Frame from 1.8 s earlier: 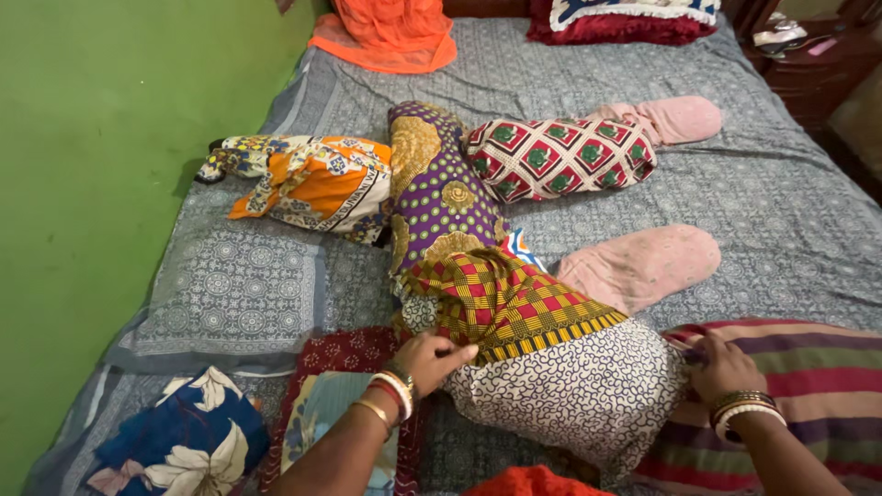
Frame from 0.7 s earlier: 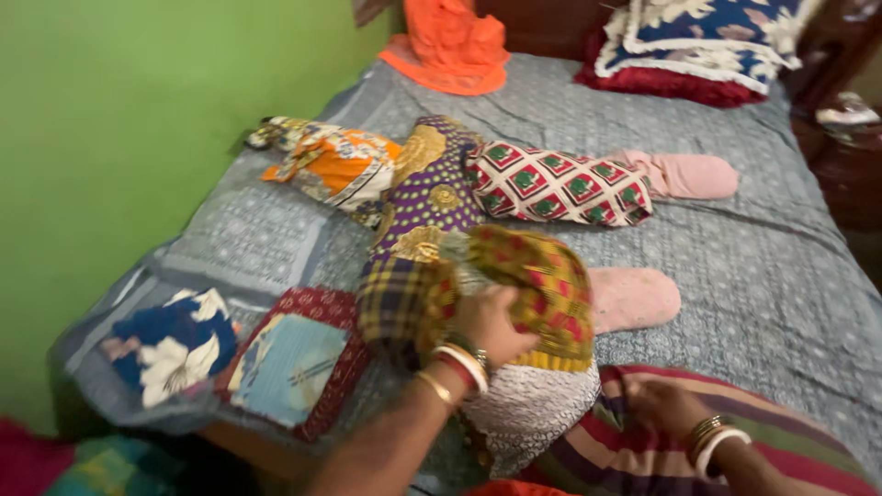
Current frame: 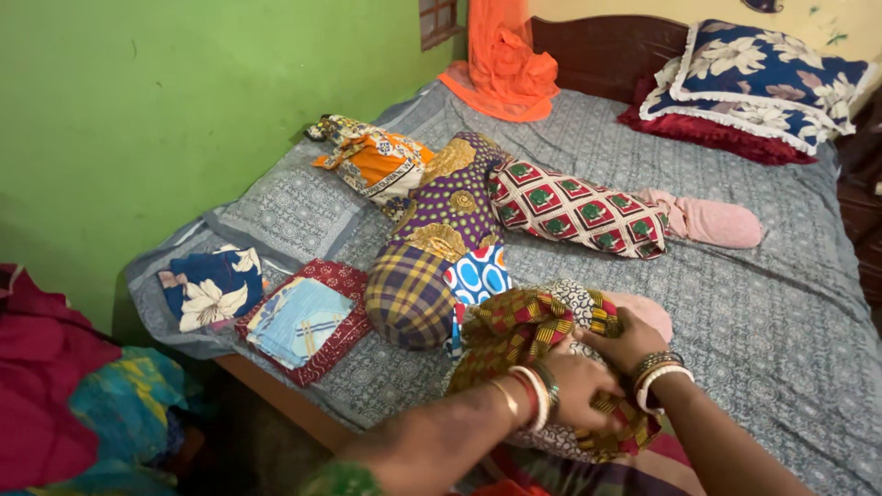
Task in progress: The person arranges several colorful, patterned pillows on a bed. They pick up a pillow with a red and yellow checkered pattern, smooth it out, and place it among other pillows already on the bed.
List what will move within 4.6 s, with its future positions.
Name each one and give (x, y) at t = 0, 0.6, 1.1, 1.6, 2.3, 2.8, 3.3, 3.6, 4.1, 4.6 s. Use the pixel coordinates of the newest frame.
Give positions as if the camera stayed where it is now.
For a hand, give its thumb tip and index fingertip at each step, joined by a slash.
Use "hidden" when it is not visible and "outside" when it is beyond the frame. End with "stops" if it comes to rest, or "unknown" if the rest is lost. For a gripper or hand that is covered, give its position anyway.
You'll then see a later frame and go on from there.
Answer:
red and yellow checkered pillow with black-and-white side: (549, 365) (567, 378) (588, 390) (588, 370) (578, 335) (545, 317) (515, 306) (517, 313) (525, 312) (536, 321)
left hand: (621, 432)/(621, 398) (571, 287)/(539, 260) (584, 308)/(591, 303) (527, 294)/(517, 300) (554, 290)/(545, 273) (539, 274)/(536, 280) (494, 291)/(485, 289) (501, 281)/(495, 279) (511, 292)/(507, 295) (502, 309)/(506, 306)
right hand: (576, 337)/(615, 325) (601, 374)/(630, 346) (654, 392)/(651, 384) (690, 399)/(690, 408) (594, 354)/(619, 370) (573, 327)/(591, 314) (557, 309)/(572, 315) (520, 364)/(526, 361) (526, 303)/(560, 289) (475, 343)/(492, 345)

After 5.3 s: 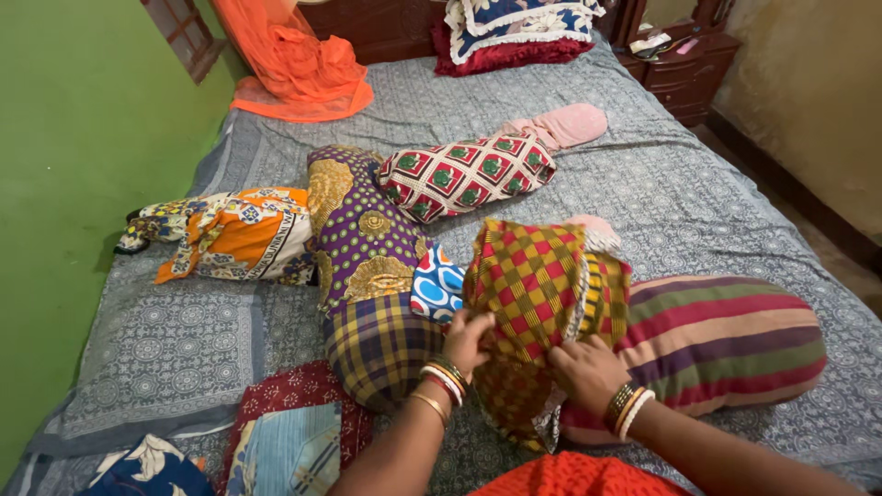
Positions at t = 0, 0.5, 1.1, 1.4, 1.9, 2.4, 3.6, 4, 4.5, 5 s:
red and yellow checkered pillow with black-and-white side: (540, 320) (525, 328) (526, 334) (533, 340) (540, 342) (563, 357) (559, 350) (562, 343) (558, 351) (528, 356)
left hand: (493, 317)/(482, 317) (477, 319)/(485, 317) (468, 335)/(482, 330) (480, 353)/(490, 350) (474, 346)/(484, 349) (497, 329)/(494, 315) (503, 309)/(505, 301) (512, 296)/(516, 280) (514, 299)/(528, 295) (476, 377)/(470, 375)
right hand: (552, 371)/(556, 362) (598, 313)/(600, 324) (610, 325)/(617, 337) (604, 349)/(605, 346) (610, 301)/(603, 306) (618, 325)/(608, 311) (605, 284)/(595, 286) (615, 295)/(607, 292) (591, 274)/(587, 269) (598, 323)/(586, 329)

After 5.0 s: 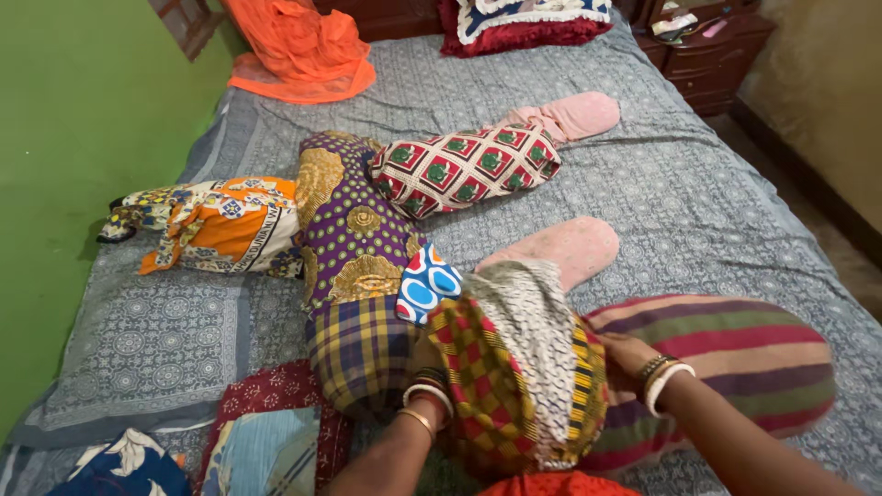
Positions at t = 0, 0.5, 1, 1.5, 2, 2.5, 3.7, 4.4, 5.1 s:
red and yellow checkered pillow with black-and-white side: (517, 369) (527, 362) (494, 342) (487, 322) (482, 327) (485, 329) (485, 332) (430, 332) (420, 330)
left hand: (459, 391)/(454, 386) (448, 366)/(445, 344) (478, 358)/(436, 317) (461, 311)/(449, 298) (461, 343)/(459, 339) (488, 359)/(479, 357) (479, 398)/(473, 396) (365, 297)/(369, 289) (375, 298)/(378, 280)
right hand: (594, 336)/(580, 341) (601, 361)/(603, 351) (563, 360)/(571, 327) (524, 325)/(526, 315) (498, 338)/(529, 337) (487, 292)/(520, 274) (488, 289)/(524, 269) (498, 329)/(508, 328) (430, 313)/(439, 325)

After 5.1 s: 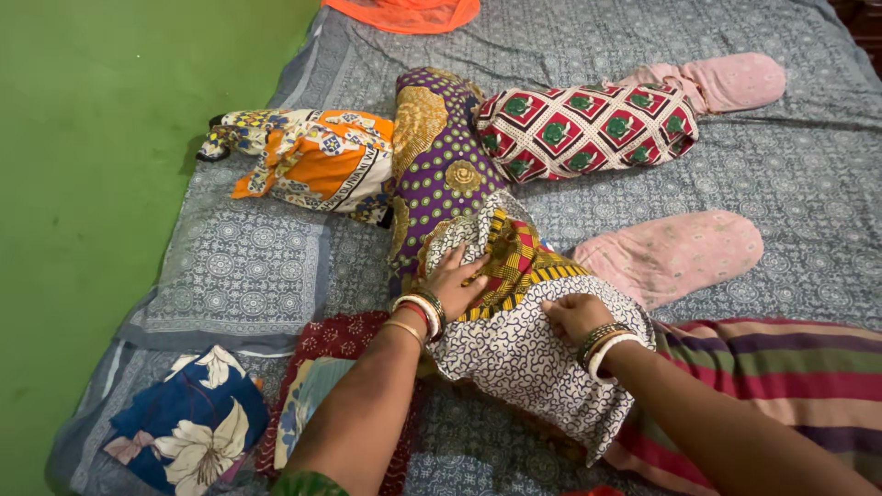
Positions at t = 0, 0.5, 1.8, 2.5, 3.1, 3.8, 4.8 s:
red and yellow checkered pillow with black-and-white side: (531, 324) (531, 328) (538, 335) (544, 338) (543, 340) (543, 333) (545, 367)
left hand: (487, 280)/(488, 258) (494, 283)/(486, 260) (464, 299)/(465, 271) (455, 330)/(456, 294) (474, 320)/(466, 283) (471, 314)/(467, 285) (523, 317)/(510, 298)
right hand: (544, 305)/(550, 320) (603, 332)/(614, 336) (679, 383)/(688, 388) (630, 310)/(642, 314) (595, 290)/(586, 275) (572, 284)/(573, 284) (570, 395)/(565, 382)

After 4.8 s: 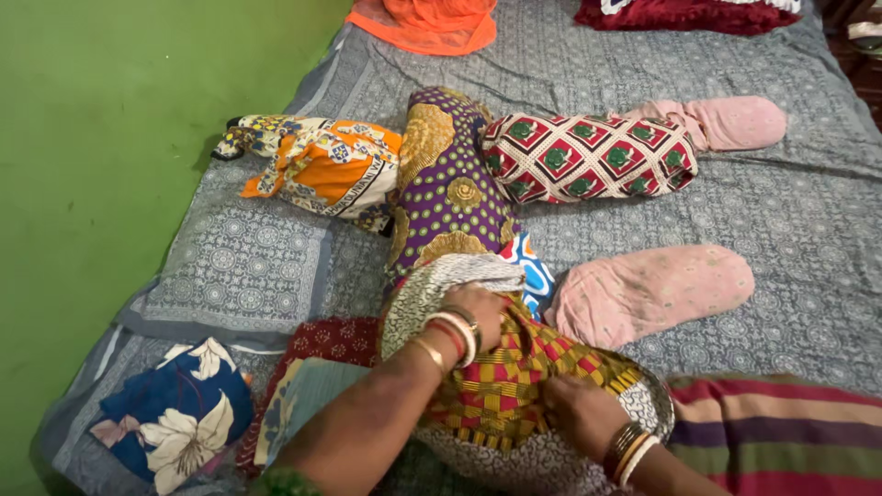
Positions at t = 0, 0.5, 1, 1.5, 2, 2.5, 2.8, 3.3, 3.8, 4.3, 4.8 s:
red and yellow checkered pillow with black-and-white side: (524, 379) (508, 403) (508, 398) (529, 393) (539, 397) (541, 395) (541, 364) (543, 368) (545, 360) (547, 368) (551, 352)
left hand: (505, 328)/(495, 309) (492, 375)/(448, 311) (500, 376)/(468, 306) (505, 340)/(459, 295) (516, 323)/(496, 325) (518, 302)/(512, 301) (523, 365)/(515, 314) (519, 412)/(509, 354) (473, 363)/(458, 345) (490, 403)/(485, 404) (510, 383)/(505, 370)
right hand: (546, 408)/(543, 395) (534, 329)/(548, 340) (572, 336)/(577, 337) (603, 368)/(617, 371) (578, 330)/(586, 336) (584, 331)/(602, 331) (666, 369)/(677, 371) (655, 387)/(675, 389) (614, 429)/(615, 391) (544, 420)/(550, 323) (565, 363)/(569, 319)

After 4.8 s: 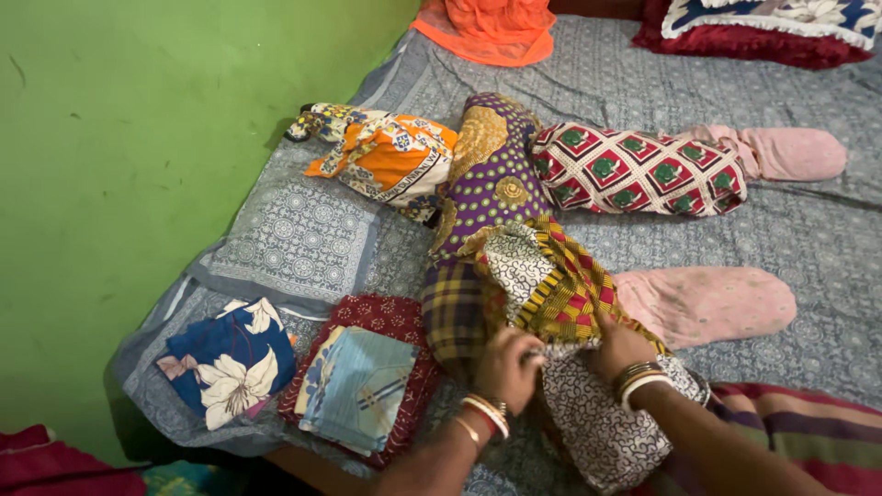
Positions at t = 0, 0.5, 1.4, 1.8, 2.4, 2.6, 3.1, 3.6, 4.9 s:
red and yellow checkered pillow with black-and-white side: (579, 338) (645, 347) outside (881, 398) outside outside (849, 383) (802, 382) (844, 404)
left hand: (539, 356)/(536, 344) (601, 314)/(598, 303) outside outside outside (875, 372)/(877, 343) (813, 347)/(802, 345) (735, 340)/(727, 337) (791, 471)/(761, 434)
right hand: (591, 353)/(598, 314) (676, 358)/(664, 322) outside outside outside outside outside (881, 491)/(870, 480) outside

